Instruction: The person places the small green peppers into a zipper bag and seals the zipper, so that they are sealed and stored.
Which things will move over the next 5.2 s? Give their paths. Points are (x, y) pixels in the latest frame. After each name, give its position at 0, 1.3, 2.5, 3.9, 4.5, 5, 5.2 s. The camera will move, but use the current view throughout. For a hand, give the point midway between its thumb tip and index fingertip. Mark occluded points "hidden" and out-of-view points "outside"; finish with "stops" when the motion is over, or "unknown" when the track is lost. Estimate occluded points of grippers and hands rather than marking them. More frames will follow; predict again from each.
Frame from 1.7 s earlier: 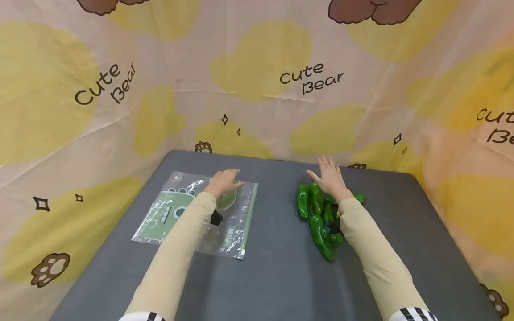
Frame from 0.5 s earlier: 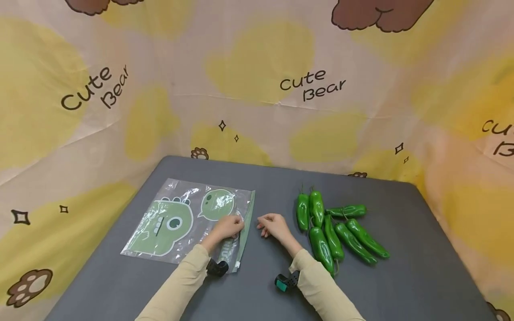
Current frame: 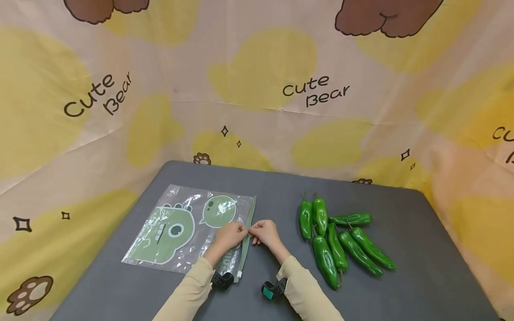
clear zipper bag with green cartoon print: (193, 231) (195, 233) (201, 233) (206, 231) (206, 227) stops
left hand: (239, 234) (237, 233) (201, 218) (222, 218) (216, 213) (210, 209) (211, 210)
right hand: (245, 232) (251, 232) (258, 233) (266, 230) (296, 227) (320, 247) (319, 251)

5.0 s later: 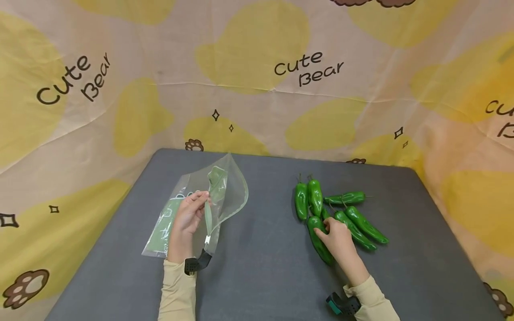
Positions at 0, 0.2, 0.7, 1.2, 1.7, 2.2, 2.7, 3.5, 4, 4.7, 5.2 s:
green pepper: (320, 239) (320, 240) (319, 227) (306, 209) (273, 188) (245, 192) (237, 197) (236, 208) (234, 212) (222, 218) (219, 219)
right hand: (316, 227) (315, 231) (318, 219) (309, 206) (274, 191) (245, 194) (237, 200) (235, 210) (234, 212) (238, 209) (251, 210)

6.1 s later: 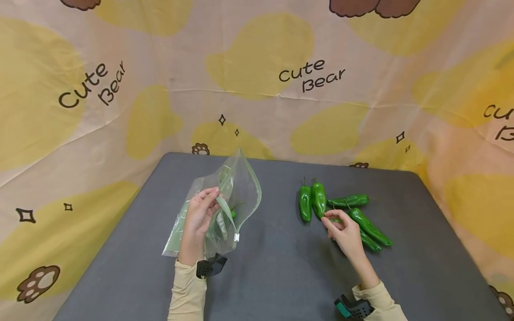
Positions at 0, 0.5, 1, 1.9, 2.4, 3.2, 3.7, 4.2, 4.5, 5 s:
green pepper: (337, 228) (337, 228) (337, 228) (344, 236) (344, 236) (344, 235) (348, 233) (349, 235) (350, 234) (341, 227)
right hand: (322, 219) (337, 228) (347, 234) (346, 242) (345, 249) (349, 244) (356, 238) (359, 239) (360, 236) (353, 223)

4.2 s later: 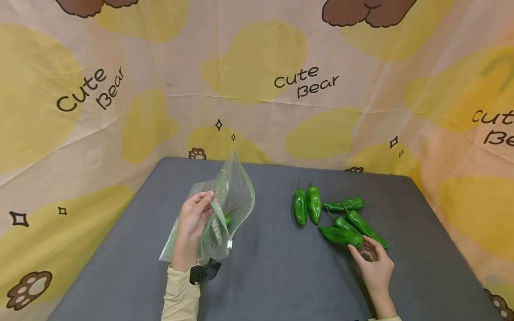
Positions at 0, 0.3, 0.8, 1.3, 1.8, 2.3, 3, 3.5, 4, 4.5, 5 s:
green pepper: (342, 236) (342, 235) (336, 227) (325, 215) (309, 201) (277, 194) (252, 208) (242, 212) (239, 214) (232, 214) (210, 237)
right hand: (354, 242) (355, 239) (348, 226) (338, 208) (323, 192) (290, 183) (261, 196) (250, 203) (246, 207) (247, 208) (260, 211)

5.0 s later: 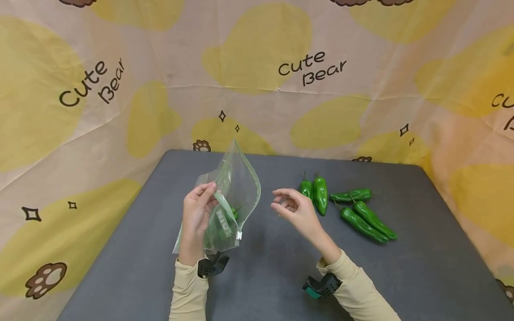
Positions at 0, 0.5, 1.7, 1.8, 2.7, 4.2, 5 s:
green pepper: (362, 226) (362, 226) (362, 226) (362, 226) (360, 226) (360, 225) (359, 246)
right hand: (270, 200) (325, 192) (355, 204) (355, 205) (349, 215) (357, 215) (354, 213)

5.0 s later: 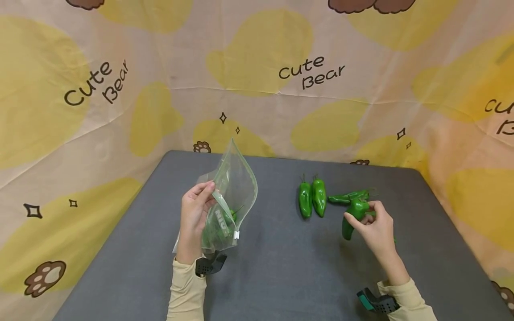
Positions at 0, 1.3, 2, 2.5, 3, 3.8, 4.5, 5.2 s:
green pepper: (353, 217) (320, 205) (300, 187) (277, 193) (271, 194) (252, 209) (249, 210) (226, 223)
right hand: (352, 213) (317, 203) (297, 186) (280, 193) (273, 194) (255, 210) (250, 211) (254, 212)

